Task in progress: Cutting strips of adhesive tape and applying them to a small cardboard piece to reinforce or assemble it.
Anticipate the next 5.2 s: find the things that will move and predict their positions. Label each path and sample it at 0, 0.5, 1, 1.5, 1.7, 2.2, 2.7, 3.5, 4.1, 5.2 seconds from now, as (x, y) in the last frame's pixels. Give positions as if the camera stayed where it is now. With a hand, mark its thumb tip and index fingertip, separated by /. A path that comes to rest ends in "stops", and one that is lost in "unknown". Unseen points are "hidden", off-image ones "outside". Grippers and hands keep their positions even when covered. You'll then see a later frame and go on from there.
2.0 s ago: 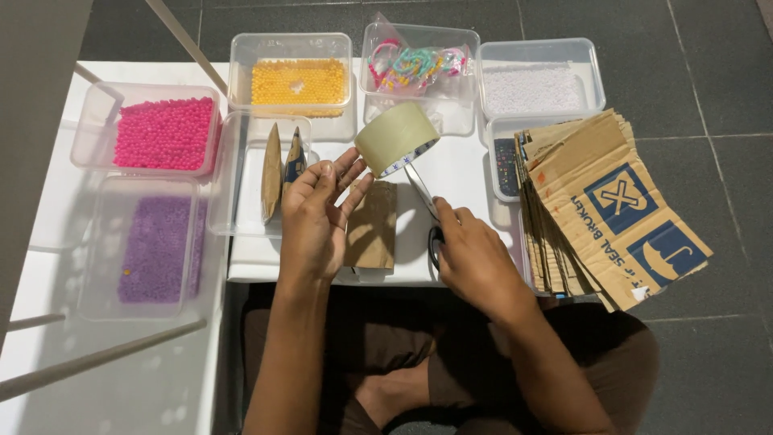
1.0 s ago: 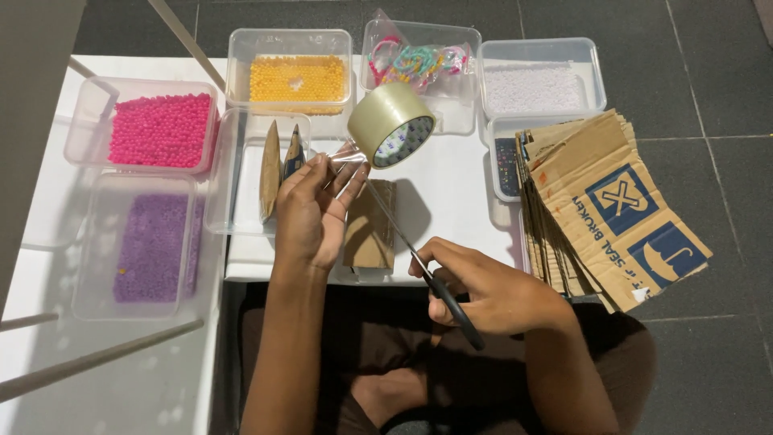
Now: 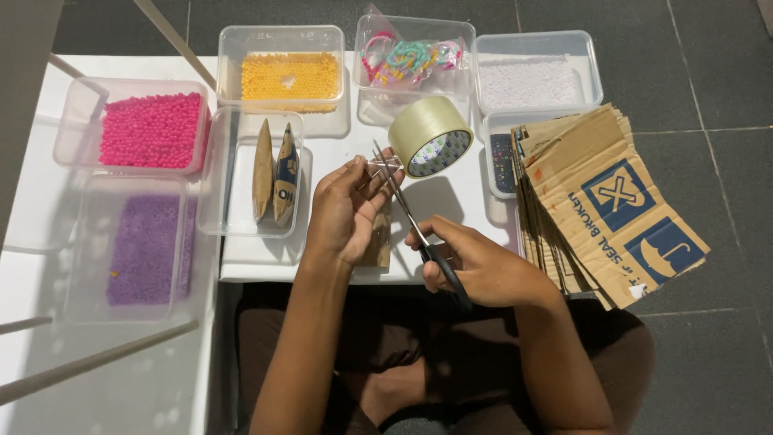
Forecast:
roll of clear adhesive tape: (430, 137) (439, 143) (439, 143) (441, 147) (442, 146) (441, 147) (444, 152) (448, 162) stops
black-handled scissors: (419, 234) (421, 225) (419, 228) (420, 224) (423, 222) (422, 222) (426, 222) (431, 219) (428, 224) (435, 229)
left hand: (357, 154)/(370, 162) (368, 159)/(381, 163) (365, 159)/(381, 163) (372, 162)/(386, 167) (371, 161)/(385, 165) (371, 161)/(386, 165) (379, 163)/(392, 168) (366, 164)/(382, 166) (366, 169)/(377, 172) (376, 174)/(381, 177)
right hand: (424, 263)/(411, 246) (421, 253)/(411, 238) (420, 256)/(412, 238) (422, 249)/(412, 235) (420, 242)/(411, 235) (420, 240)/(414, 233) (423, 233)/(419, 233) (421, 241)/(423, 238) (412, 265)/(433, 237) (417, 280)/(445, 252)

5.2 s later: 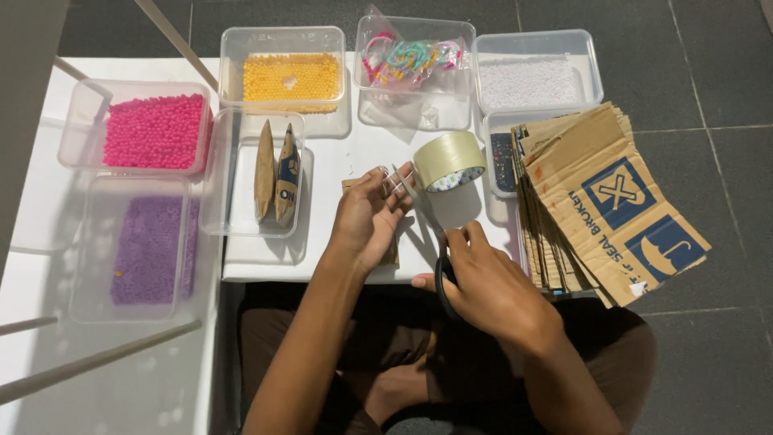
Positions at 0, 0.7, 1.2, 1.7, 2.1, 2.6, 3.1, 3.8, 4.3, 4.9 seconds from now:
small folded brown cardboard piece: (385, 242) (385, 242) (385, 242) (385, 242) (385, 242) (385, 242) (375, 221) (384, 237) stops
short strip of clear tape: (390, 182) (375, 179) (363, 195) (385, 208) (401, 228) (419, 217) (431, 208) (423, 220) (424, 220) (437, 212)
left hand: (377, 172)/(382, 175) (360, 173)/(369, 174) (349, 191)/(367, 200) (358, 199)/(384, 219) (363, 201)/(390, 223) (384, 210)/(386, 204) (382, 208)/(346, 175) (396, 227)/(381, 182) (404, 233)/(388, 187) (410, 237)/(393, 194)
right hand: (418, 277)/(446, 249) (421, 267)/(459, 246) (441, 262)/(455, 226) (415, 223)/(406, 216) (412, 232)/(412, 230) (420, 216)/(423, 218) (434, 210)/(441, 200) (425, 223)/(438, 218) (423, 224)/(437, 224) (439, 213)/(456, 213)

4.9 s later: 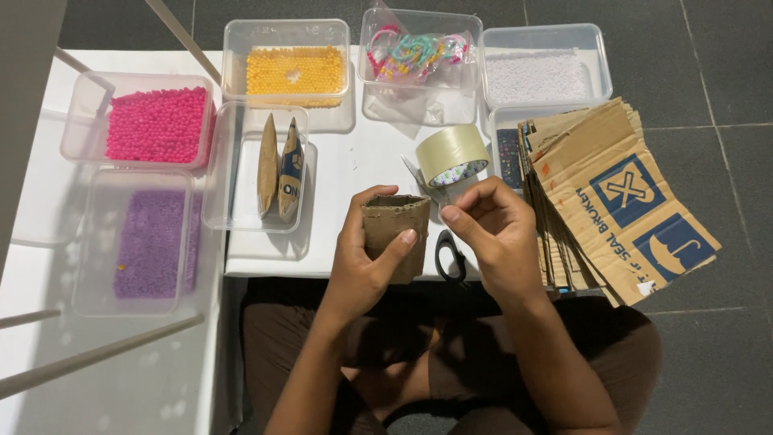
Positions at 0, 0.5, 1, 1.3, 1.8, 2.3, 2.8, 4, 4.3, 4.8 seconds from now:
small folded brown cardboard piece: (395, 236) (397, 237) (394, 229) (400, 230) (403, 229) (398, 230) (401, 232) (400, 246) (398, 248) (398, 256)
short strip of clear tape: (441, 209) (444, 211) (440, 218) (435, 217) (434, 219) (432, 216) (430, 217) (424, 235) (423, 236) (429, 251)
left hand: (413, 234)/(396, 190) (415, 236)/(404, 197) (415, 237)/(398, 210) (423, 243)/(413, 213) (423, 237)/(412, 209) (421, 238)/(414, 211) (424, 240)/(417, 214) (421, 245)/(410, 227) (417, 246)/(406, 231) (425, 264)/(415, 248)
right hand: (443, 210)/(459, 210) (446, 212)/(463, 213) (438, 223)/(453, 217) (433, 229)/(449, 222) (428, 231)/(446, 219) (424, 229)/(441, 219) (424, 228)/(442, 218) (420, 234)/(467, 210) (411, 241)/(422, 233) (425, 250)/(431, 230)

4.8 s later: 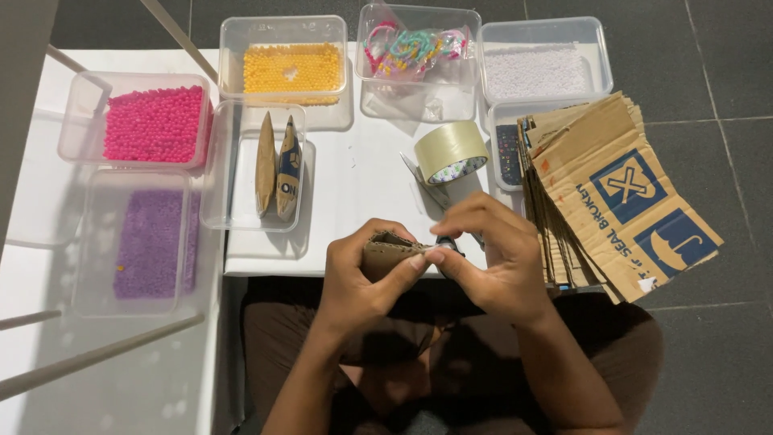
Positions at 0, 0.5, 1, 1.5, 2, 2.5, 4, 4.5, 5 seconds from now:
roll of clear adhesive tape: (451, 151) (451, 151) (451, 151) (451, 151) (451, 151) (451, 151) (445, 167) (448, 180) (438, 182)
small folded brown cardboard piece: (393, 256) (402, 271) (399, 270) (395, 261) (393, 248) (386, 236) (369, 216) (373, 227) (373, 227)
short strip of clear tape: (428, 250) (436, 261) (431, 265) (435, 254) (439, 243) (418, 226) hidden hidden hidden
left hand: (423, 263)/(413, 248) (432, 278)/(423, 261) (433, 279)/(412, 259) (424, 270)/(413, 246) (437, 267)/(424, 228) (417, 237)/(409, 207) (377, 183)/(356, 162) (388, 188)/(388, 169) (392, 184)/(393, 178)
right hand: (424, 249)/(429, 229) (437, 248)/(442, 259) (430, 254)/(437, 260) (417, 249)/(411, 228) (451, 261)/(431, 236) (407, 245)/(407, 237) (454, 195)/(456, 170) (452, 205)/(468, 145) (451, 213)/(451, 166)

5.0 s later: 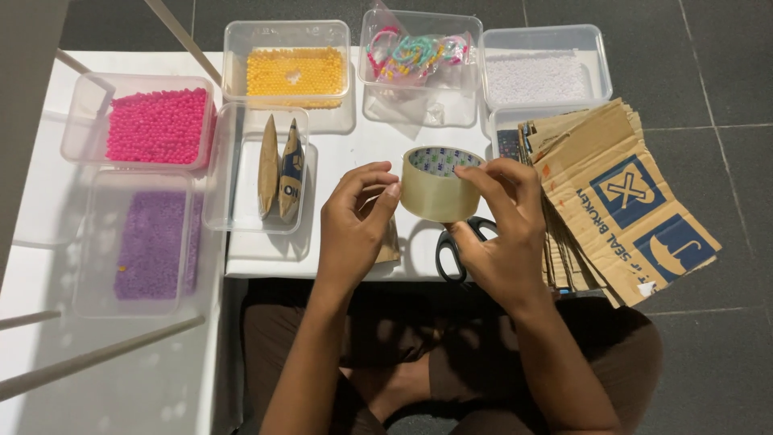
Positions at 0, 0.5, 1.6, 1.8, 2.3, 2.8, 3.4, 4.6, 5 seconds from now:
roll of clear adhesive tape: (442, 184) (440, 190) (457, 183) (454, 185) (412, 159) (399, 141) (368, 111) (423, 131) (442, 139)
black-handled scissors: (451, 231) (451, 231) (451, 231) (451, 231) (451, 231) (444, 213) (443, 236) (420, 253) (422, 246)
left hand: (395, 186)/(396, 179) (391, 192)/(393, 194) (393, 202)/(393, 211) (390, 197)/(390, 206) (352, 180)/(355, 185) (337, 169)/(343, 174) (304, 152)/(310, 155) (350, 165)/(358, 171) (369, 167)/(375, 179)
right hand: (454, 215)/(455, 168) (424, 233)/(449, 169) (447, 213)/(469, 163) (457, 205)/(481, 145) (450, 218)/(465, 189) (451, 255)/(447, 201) (440, 278)/(429, 218) (422, 299)/(406, 251) (421, 292)/(404, 246)

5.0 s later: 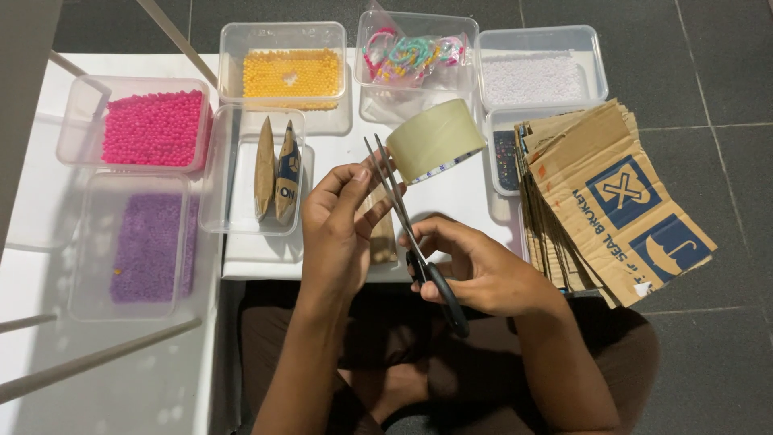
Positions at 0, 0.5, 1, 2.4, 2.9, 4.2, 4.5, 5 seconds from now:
roll of clear adhesive tape: (436, 140) (440, 145) (443, 145) (444, 157) stops
black-handled scissors: (414, 245) (417, 240) (418, 240) (415, 223) (421, 224) (420, 195) stops
short strip of clear tape: hidden hidden hidden (392, 181) (377, 183) (400, 222) (401, 225) (436, 207)
left hand: (364, 168)/(370, 180) (372, 171)/(380, 180) (374, 170)/(380, 181) (384, 169)/(390, 171) (362, 171)/(365, 176) (389, 214)/(397, 228) (384, 210)/(397, 227) (378, 208)/(354, 172)
right hand: (417, 292)/(400, 247) (420, 285)/(405, 242) (421, 282)/(404, 241) (416, 247)/(408, 229) (414, 245)/(420, 225) (405, 229)/(408, 225) (410, 231)/(410, 232) (435, 206)/(435, 210)

